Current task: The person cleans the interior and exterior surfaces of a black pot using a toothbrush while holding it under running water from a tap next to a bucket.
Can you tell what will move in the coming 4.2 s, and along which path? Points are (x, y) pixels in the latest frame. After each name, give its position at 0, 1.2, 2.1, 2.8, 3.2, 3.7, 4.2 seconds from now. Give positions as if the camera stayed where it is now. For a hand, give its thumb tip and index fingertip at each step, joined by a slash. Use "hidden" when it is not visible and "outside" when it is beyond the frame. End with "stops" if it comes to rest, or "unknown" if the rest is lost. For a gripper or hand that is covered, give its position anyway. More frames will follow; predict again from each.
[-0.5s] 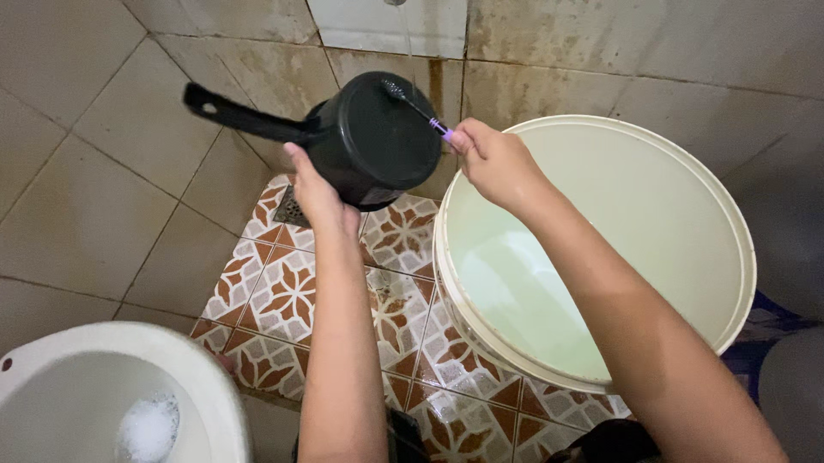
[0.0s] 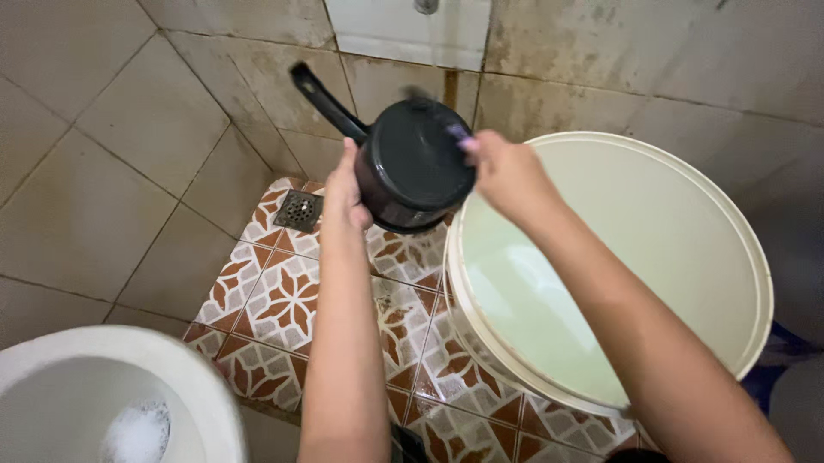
black plastic pot with handle: (412, 165) (431, 160) (429, 160) (430, 162) (434, 159) (429, 162) (409, 141)
black and purple toothbrush: (453, 129) (437, 153) (450, 142) (485, 127) (483, 137) (444, 191) (478, 140)
left hand: (346, 139)/(375, 147) (370, 130)/(400, 140) (365, 130)/(396, 138) (362, 138)/(394, 146) (368, 137)/(399, 145) (371, 147)/(405, 152) (340, 147)/(371, 140)
right hand: (473, 155)/(467, 157) (477, 168)/(473, 167) (475, 162)/(474, 164) (504, 154)/(506, 165) (513, 167)/(499, 167) (477, 191)/(478, 199) (489, 151)/(494, 154)

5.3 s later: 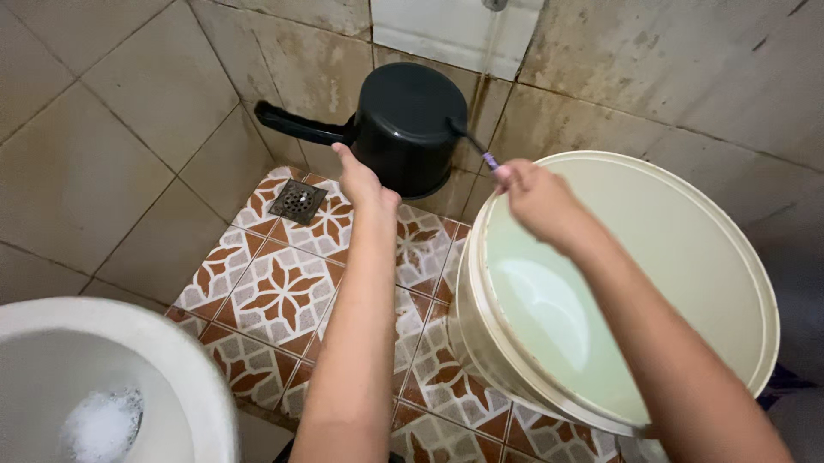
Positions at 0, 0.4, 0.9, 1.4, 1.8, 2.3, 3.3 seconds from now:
black plastic pot with handle: (408, 129) (409, 129) (423, 154) (429, 154) (433, 149) (422, 157) (424, 152)
black and purple toothbrush: (485, 156) (482, 154) (496, 133) (491, 132) (490, 129) (493, 138) (505, 146)
left hand: (332, 142)/(363, 143) (339, 140)/(369, 131) (383, 142)/(407, 156) (359, 140)/(387, 142) (362, 101)/(379, 109) (382, 134)/(386, 116) (387, 130)/(392, 105)
right hand: (498, 171)/(494, 193) (498, 169)/(496, 189) (516, 145)/(516, 169) (491, 157)/(486, 144) (491, 156)/(489, 137) (508, 157)/(493, 124) (525, 159)/(511, 156)

